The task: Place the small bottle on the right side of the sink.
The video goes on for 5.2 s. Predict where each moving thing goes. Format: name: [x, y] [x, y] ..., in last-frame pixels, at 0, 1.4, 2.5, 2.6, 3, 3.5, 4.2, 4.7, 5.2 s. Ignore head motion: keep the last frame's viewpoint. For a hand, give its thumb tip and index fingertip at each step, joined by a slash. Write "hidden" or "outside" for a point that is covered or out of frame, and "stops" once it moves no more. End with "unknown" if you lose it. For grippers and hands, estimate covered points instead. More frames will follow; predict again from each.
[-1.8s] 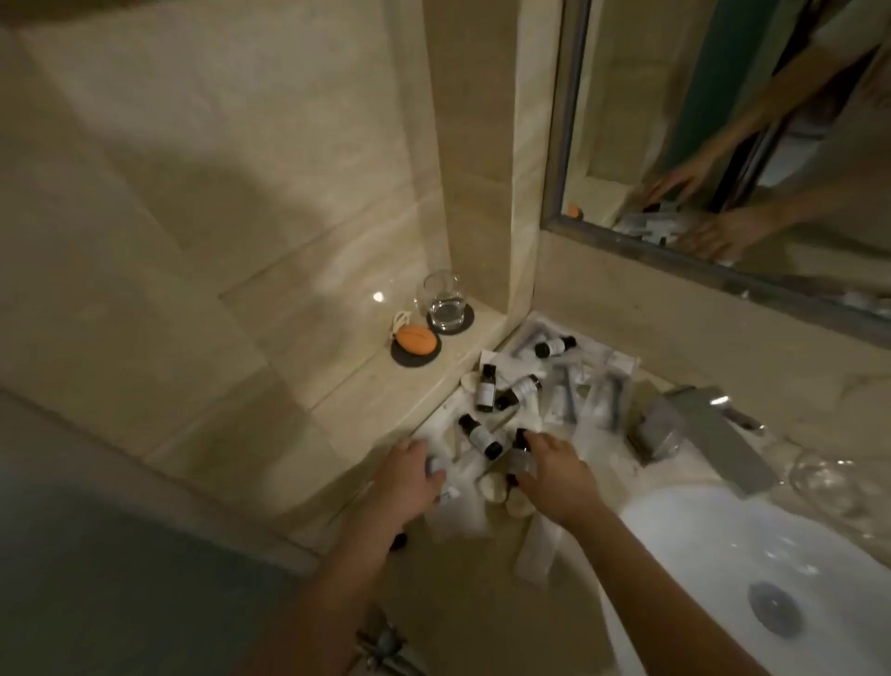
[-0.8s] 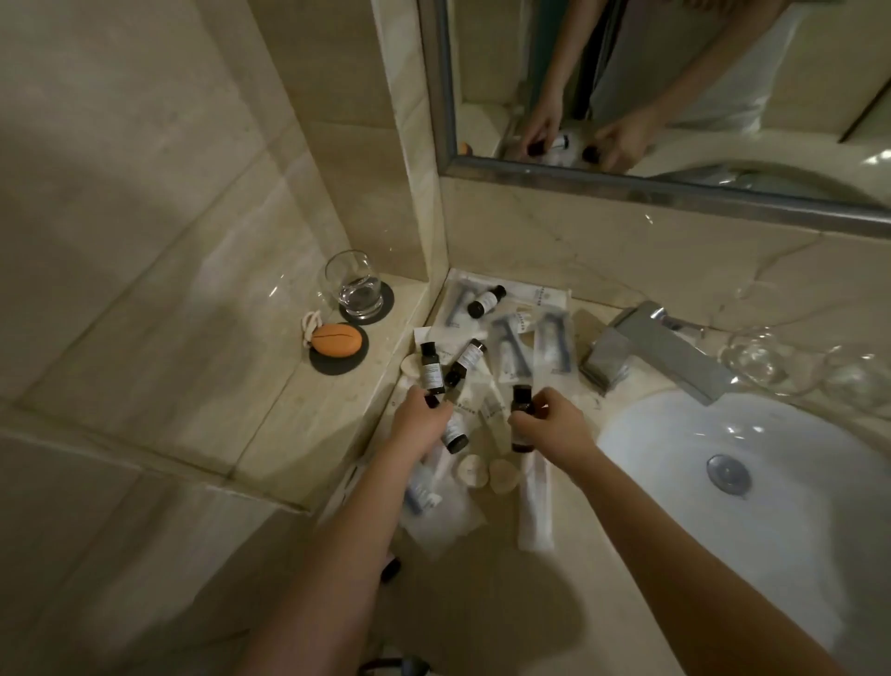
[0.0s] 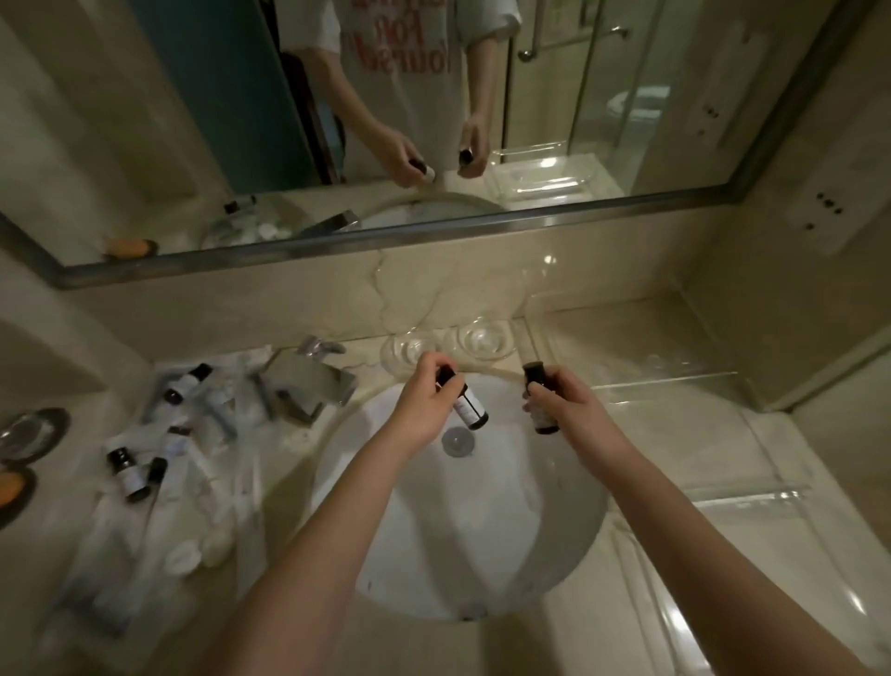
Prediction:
small dark bottle with white label: [540, 397] [620, 298] [674, 270] stops
small dark bottle with white label: [464, 399] [564, 303] [636, 272] [641, 269] [649, 269] stops
left hand: [458, 377]/[457, 370] [572, 302]/[550, 292] [639, 289]/[637, 283] [640, 289]/[636, 287] [646, 285]/[639, 292] [645, 290]/[622, 283] [451, 395]/[441, 376] [190, 480]/[181, 466] [136, 460]/[124, 459]
right hand: [527, 389]/[528, 385] [607, 310]/[611, 291] [665, 285]/[667, 281] [666, 280]/[669, 282] [671, 275]/[670, 283] [681, 293]/[685, 283] [505, 396]/[511, 379] [241, 473]/[248, 450] [167, 442]/[152, 433]

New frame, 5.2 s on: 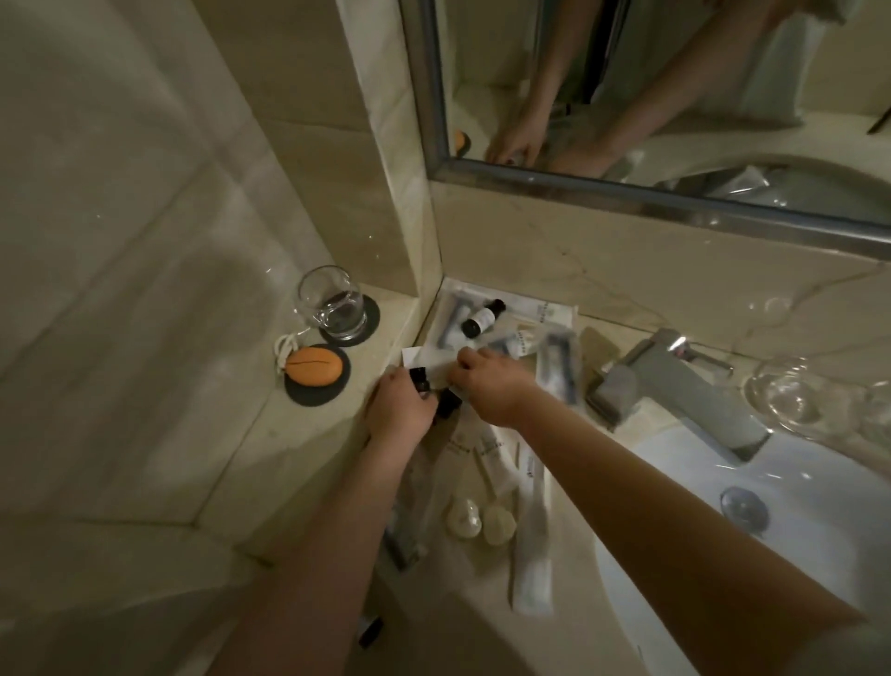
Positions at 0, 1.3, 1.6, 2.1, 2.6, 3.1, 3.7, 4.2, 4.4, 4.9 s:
small dark bottle with white label: [452, 394] outside outside outside outside outside outside outside outside outside
small dark bottle with white label: [420, 383] [808, 540] outside outside outside outside outside outside outside outside
left hand: [436, 393]/[418, 382] [844, 545]/[836, 525] outside outside outside outside outside outside outside outside
right hand: [466, 386]/[450, 367] outside outside outside outside outside outside outside outside outside

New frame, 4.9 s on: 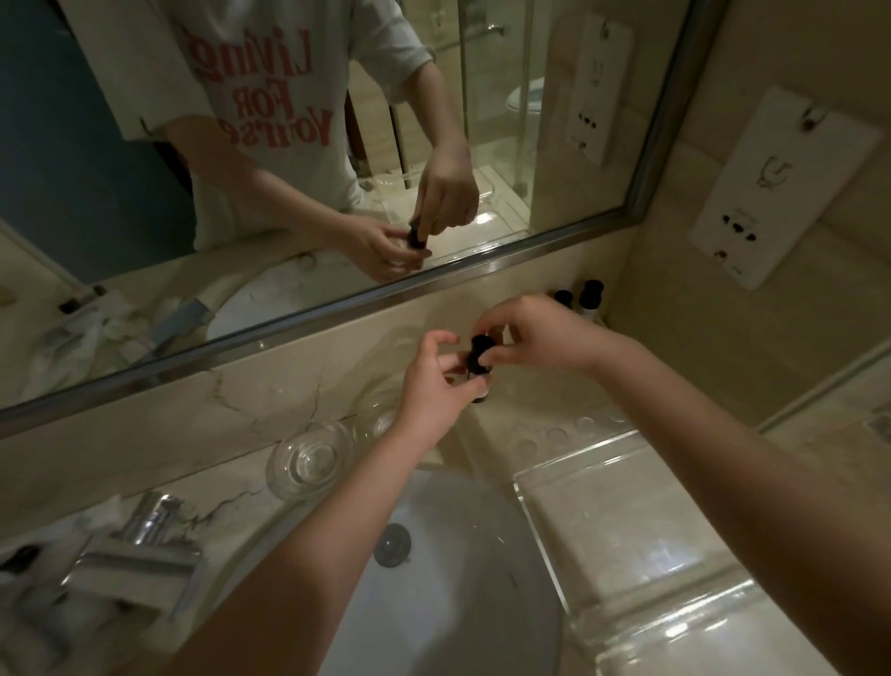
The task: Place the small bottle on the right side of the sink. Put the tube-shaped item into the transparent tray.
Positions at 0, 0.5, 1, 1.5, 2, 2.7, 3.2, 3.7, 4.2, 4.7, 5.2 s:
small dark bottle with white label: [479, 368] [504, 334] stops
left hand: [488, 379]/[461, 344] [488, 378]/[472, 353] [464, 395]/[454, 373] [487, 356]/[478, 329] [509, 321]/[499, 329] [471, 374]/[452, 341] [213, 639]/[200, 595] outside outside outside outside
right hand: [480, 363]/[471, 347] [504, 325]/[502, 310] [504, 318]/[502, 309] [556, 283]/[549, 268] [559, 302]/[547, 294] [539, 358]/[536, 326] [291, 641]/[291, 584] outside outside/[100, 651] outside outside

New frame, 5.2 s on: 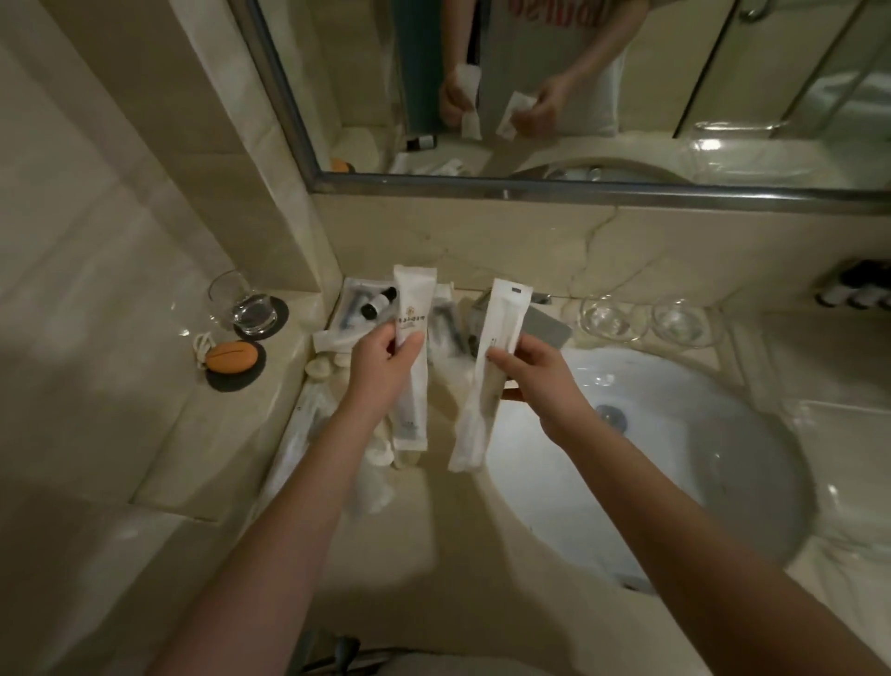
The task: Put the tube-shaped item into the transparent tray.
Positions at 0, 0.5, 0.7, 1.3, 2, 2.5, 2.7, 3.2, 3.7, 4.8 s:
long white sachet: [490, 374] [738, 420] [836, 435] outside outside outside outside outside [889, 449] [886, 442]
long white sachet: [412, 358] [602, 399] [674, 436] [799, 413] [786, 413] [786, 402] [797, 397] [789, 407] [779, 407] [873, 471]
left hand: [419, 333]/[421, 341] [635, 378]/[642, 386] [748, 434]/[741, 433] [882, 396]/[887, 409] [865, 396]/[874, 406] [874, 385]/outside [890, 378]/outside [886, 390]/outside [871, 390]/[886, 397] outside/[888, 456]
right hand: [492, 350]/[485, 344] [760, 400]/[756, 405] [852, 418]/[857, 431] outside outside outside outside outside outside outside

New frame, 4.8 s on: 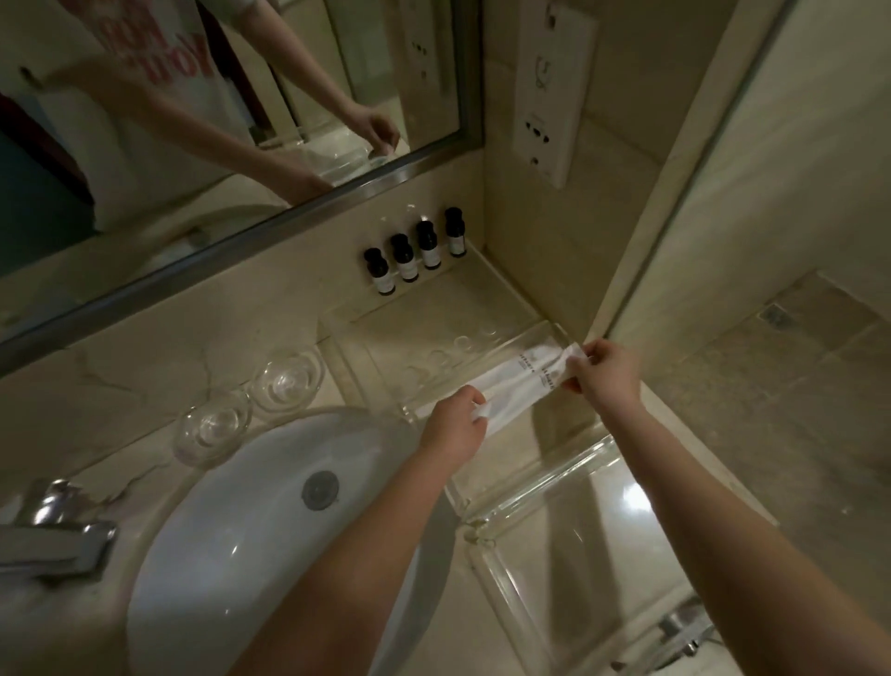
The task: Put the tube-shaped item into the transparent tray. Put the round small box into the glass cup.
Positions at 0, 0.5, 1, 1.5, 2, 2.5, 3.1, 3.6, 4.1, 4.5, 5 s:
small round cream box: hidden hidden hidden hidden hidden hidden outside outside outside [236, 518] [292, 379]
small round white box: hidden hidden hidden hidden outside outside outside outside outside [108, 580] [211, 431]
left hand: [480, 417]/[480, 404] [485, 444]/[488, 420] [485, 442]/[484, 421] [369, 466]/[358, 438] outside outside outside outside outside [137, 575]/[97, 578] [223, 438]/[216, 416]
right hand: [575, 363]/[572, 364] [561, 421]/[546, 399] [563, 412]/[547, 387] [438, 462]/[431, 428] outside outside outside outside outside [212, 555]/[205, 526] [282, 386]/[279, 370]

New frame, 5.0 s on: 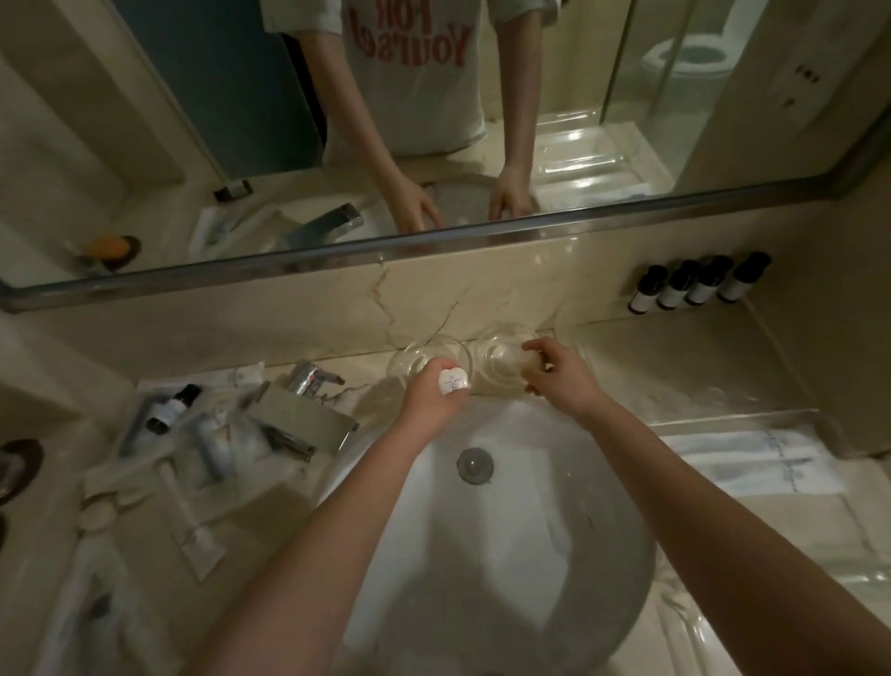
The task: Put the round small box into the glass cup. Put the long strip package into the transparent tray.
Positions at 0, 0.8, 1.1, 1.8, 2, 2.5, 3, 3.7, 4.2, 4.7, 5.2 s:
small round cream box: [530, 362] [510, 354] [523, 345] [524, 353] [523, 353] [528, 347] [510, 373] [510, 373] hidden hidden hidden
small round white box: [452, 381] [443, 361] [463, 351] [495, 353] [494, 353] [495, 352] [494, 353] [494, 353] hidden hidden hidden
long white strip package: [67, 613] [67, 613] [67, 613] [67, 613] [67, 613] [67, 613] [67, 613] [67, 613] [67, 613] [96, 597] [83, 606]
left hand: [466, 393]/[462, 370] [459, 376]/[450, 351] [475, 364]/[466, 338] [502, 364]/[494, 337] [498, 365]/[494, 339] [496, 359]/[485, 327] [463, 387]/[446, 359] [171, 637]/[161, 608] [64, 659]/[51, 650] [88, 631]/[69, 630] [66, 634]/[51, 638]
right hand: [527, 367]/[522, 350] [507, 366]/[502, 354] [525, 347]/[523, 325] [517, 364]/[519, 327] [512, 365]/[509, 328] [521, 361]/[519, 322] [520, 393]/[521, 361] [246, 625]/[246, 579] [157, 606]/[169, 547] [190, 546]/[210, 516] [191, 548]/[203, 547]

